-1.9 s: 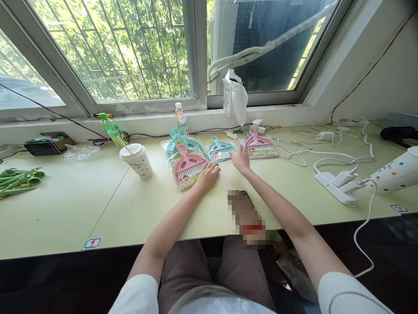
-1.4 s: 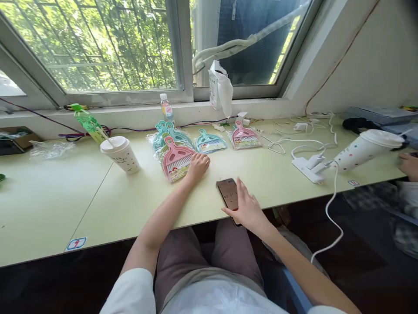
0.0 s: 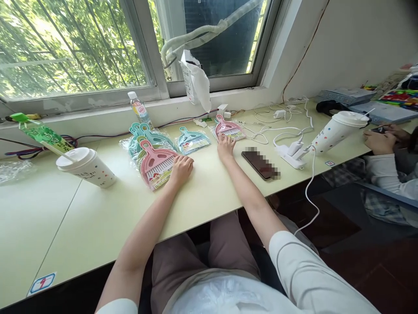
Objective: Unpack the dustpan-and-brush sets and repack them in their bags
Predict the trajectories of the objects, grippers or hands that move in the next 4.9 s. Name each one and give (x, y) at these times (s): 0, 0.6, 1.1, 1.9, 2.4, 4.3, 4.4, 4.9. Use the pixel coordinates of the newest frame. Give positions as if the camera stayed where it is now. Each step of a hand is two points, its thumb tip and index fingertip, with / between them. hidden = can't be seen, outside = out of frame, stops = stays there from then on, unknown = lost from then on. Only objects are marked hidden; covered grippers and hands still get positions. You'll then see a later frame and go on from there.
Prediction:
pink dustpan: (228, 129) (209, 132) (172, 139) (179, 143) (181, 145) (199, 146) (201, 142) (200, 141)
pink hand brush: (227, 127) (208, 131) (169, 138) (177, 141) (179, 143) (198, 144) (199, 140) (198, 140)
yellow-green paper label: (234, 135) (209, 137) (182, 139) (190, 148) (192, 152) (210, 145) stops
clear plastic bag: (229, 130) (209, 132) (173, 138) (180, 141) (183, 144) (159, 139) (146, 136) (143, 142)
left hand: (192, 163)/(195, 164) (190, 156)/(194, 154) (173, 155)/(173, 156) (169, 148)/(180, 148) (164, 147)/(179, 148) (153, 148)/(154, 147) (140, 150)/(138, 148) (139, 148)/(124, 146)
right hand: (223, 142)/(220, 134) (217, 136)/(214, 135) (182, 163)/(177, 159) (195, 145)/(196, 144) (199, 141)/(196, 145) (211, 139)/(210, 136) (213, 136)/(213, 135) (212, 140)/(213, 137)

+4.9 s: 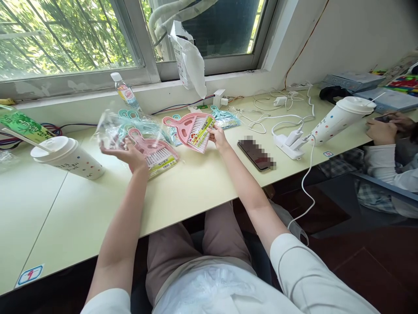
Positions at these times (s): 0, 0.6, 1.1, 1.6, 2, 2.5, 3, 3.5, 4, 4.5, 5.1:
pink dustpan: (192, 130) (192, 130) (179, 129) (186, 142) (189, 151) (194, 149) (191, 151) (188, 154) (191, 152) (192, 154) (202, 157)
pink hand brush: (190, 128) (190, 129) (178, 127) (184, 141) (185, 148) (188, 149) (188, 149) (193, 142) (218, 145) (216, 145) (197, 158)
yellow-green paper label: (203, 133) (201, 135) (191, 133) (217, 137) (223, 139) stops
clear plastic bag: (123, 130) (122, 144) stops
left hand: (123, 137)/(106, 135) (171, 148)/(174, 147) (165, 138)/(170, 137) (172, 139)/(176, 143) (175, 142)/(178, 151) (179, 146)/(180, 144) (177, 142)/(180, 139) (174, 143)/(178, 142) (176, 147)/(176, 152) (178, 149)/(177, 154) (183, 159)/(185, 159)
right hand: (205, 128)/(207, 126) (205, 130)/(207, 127) (194, 128)/(195, 128) (214, 128)/(211, 126) (192, 132)/(190, 130) (186, 143)/(190, 141) (187, 140)/(190, 142) (186, 133)/(191, 137) (216, 137)/(220, 136) (214, 137)/(218, 134) (193, 150)/(196, 148)

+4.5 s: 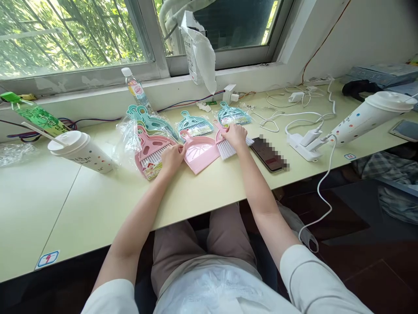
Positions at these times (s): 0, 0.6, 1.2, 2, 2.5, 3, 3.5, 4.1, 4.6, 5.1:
pink dustpan: (199, 152) (209, 154) (205, 160) (210, 162) (204, 156) (195, 145) (194, 141) (190, 138) (186, 137) (187, 136)
pink hand brush: (224, 143) (205, 155) (203, 159) (208, 162) (203, 156) (194, 142) (191, 138) (187, 135) (184, 134) (184, 133)
yellow-green paper label: (233, 137) (233, 137) (233, 137) (233, 137) (233, 137) (233, 137) (227, 133) (222, 112) (197, 140) (197, 140)
left hand: (186, 146)/(184, 150) (190, 156)/(192, 156) (188, 150)/(194, 150) (190, 154)/(194, 153) (189, 147)/(192, 141) (192, 146)/(188, 135) (188, 144)/(181, 133) (186, 142)/(180, 134) (190, 146)/(178, 132) (189, 146)/(178, 132)
right hand: (223, 134)/(227, 132) (200, 147)/(203, 145) (196, 152)/(198, 152) (198, 156)/(202, 154) (195, 150)/(198, 147) (205, 125)/(203, 126) (229, 136)/(232, 125) (221, 112)/(221, 116) (198, 134)/(203, 135) (197, 135)/(203, 138)

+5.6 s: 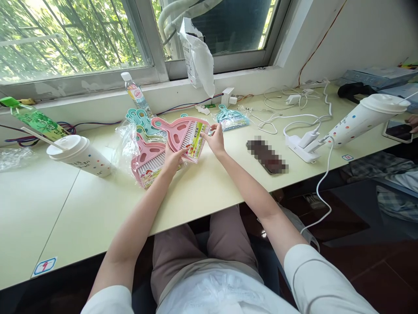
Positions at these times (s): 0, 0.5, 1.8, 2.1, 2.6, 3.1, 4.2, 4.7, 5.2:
pink dustpan: (185, 137) (180, 132) (194, 130) (196, 129) (195, 130) (196, 128) (192, 132) (191, 135) (184, 137)
pink hand brush: (182, 134) (178, 131) (192, 128) (194, 128) (193, 128) (194, 126) (190, 130) (189, 133) (181, 136)
yellow-green paper label: (196, 141) (193, 135) (205, 131) (206, 131) (206, 131) (206, 130) (203, 132) (202, 134) (195, 137)
clear plastic bag: (127, 143) (127, 143) (140, 133) (146, 136) (148, 135) (148, 136) (145, 134) (142, 131) (148, 124)
left hand: (188, 147)/(178, 134) (182, 143)/(167, 129) (154, 145)/(164, 140) (154, 145)/(164, 145) (167, 151)/(179, 148) (175, 147)/(172, 140) (158, 148)/(168, 144) (155, 144)/(161, 136) (168, 145)/(176, 136)
right hand: (201, 131)/(208, 126) (193, 137)/(193, 136) (206, 135)/(205, 131) (208, 135)/(207, 131) (207, 135)/(207, 131) (209, 134)/(208, 130) (205, 135)/(203, 131) (204, 136)/(202, 133) (194, 138)/(195, 136)

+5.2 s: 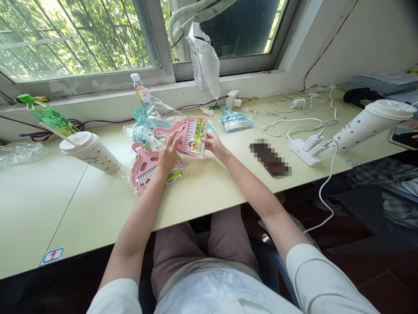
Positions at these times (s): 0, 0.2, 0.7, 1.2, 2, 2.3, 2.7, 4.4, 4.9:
pink dustpan: (189, 137) (191, 131) (186, 136) (191, 133) (187, 129) (188, 130) (184, 134) (176, 127) (182, 133)
pink hand brush: (186, 135) (189, 129) (184, 135) (189, 131) (185, 126) (186, 127) (182, 132) (174, 124) (181, 130)
yellow-green paper label: (200, 137) (202, 132) (197, 136) (200, 136) (197, 132) (197, 135) (193, 139) (182, 134) (187, 139)
clear plastic bag: (155, 123) (151, 122) (154, 128) (159, 123) (178, 116) (185, 123) (182, 129) (178, 130) (184, 134)
left hand: (173, 144)/(181, 135) (164, 141)/(171, 133) (172, 141)/(177, 132) (176, 142)/(182, 134) (171, 132)/(162, 124) (185, 138)/(186, 136) (176, 133)/(181, 132) (172, 140)/(168, 135) (173, 140)/(175, 139)
right hand: (199, 138)/(199, 136) (202, 133)/(202, 131) (196, 137)/(196, 134) (199, 137)/(200, 134) (198, 134)/(200, 133) (197, 135)/(200, 134) (194, 138)/(197, 136) (204, 136)/(200, 135) (204, 130)/(204, 134)

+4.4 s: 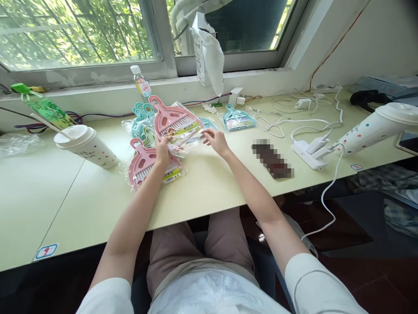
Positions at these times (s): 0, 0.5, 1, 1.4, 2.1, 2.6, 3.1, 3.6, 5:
pink dustpan: (176, 124) (182, 130) (186, 131) (186, 128) (190, 127) (196, 131) (198, 131) (197, 130) (202, 121)
pink hand brush: (174, 120) (181, 128) (185, 129) (185, 126) (189, 124) (195, 128) (197, 129) (196, 127) (202, 118)
yellow-green paper label: (182, 132) (187, 137) (191, 139) (193, 140) (194, 137) (197, 139) (199, 139) (199, 138) (203, 129)
clear plastic bag: (178, 127) (184, 132) (187, 133) (188, 130) (192, 129) (196, 133) (198, 133) (198, 132) (202, 123)
left hand: (171, 137)/(168, 132) (172, 137)/(174, 136) (178, 147)/(179, 145) (181, 150)/(182, 141) (182, 136)/(179, 135) (173, 130)/(171, 131) (188, 148)/(189, 151) (188, 150)/(190, 152) (198, 156)/(199, 158)
right hand: (204, 134)/(200, 133) (205, 128)/(204, 133) (207, 129)/(207, 134) (206, 129)/(206, 122) (207, 131)/(209, 127) (209, 136)/(212, 125) (210, 138)/(215, 130) (210, 136)/(213, 125) (216, 133)/(217, 125)

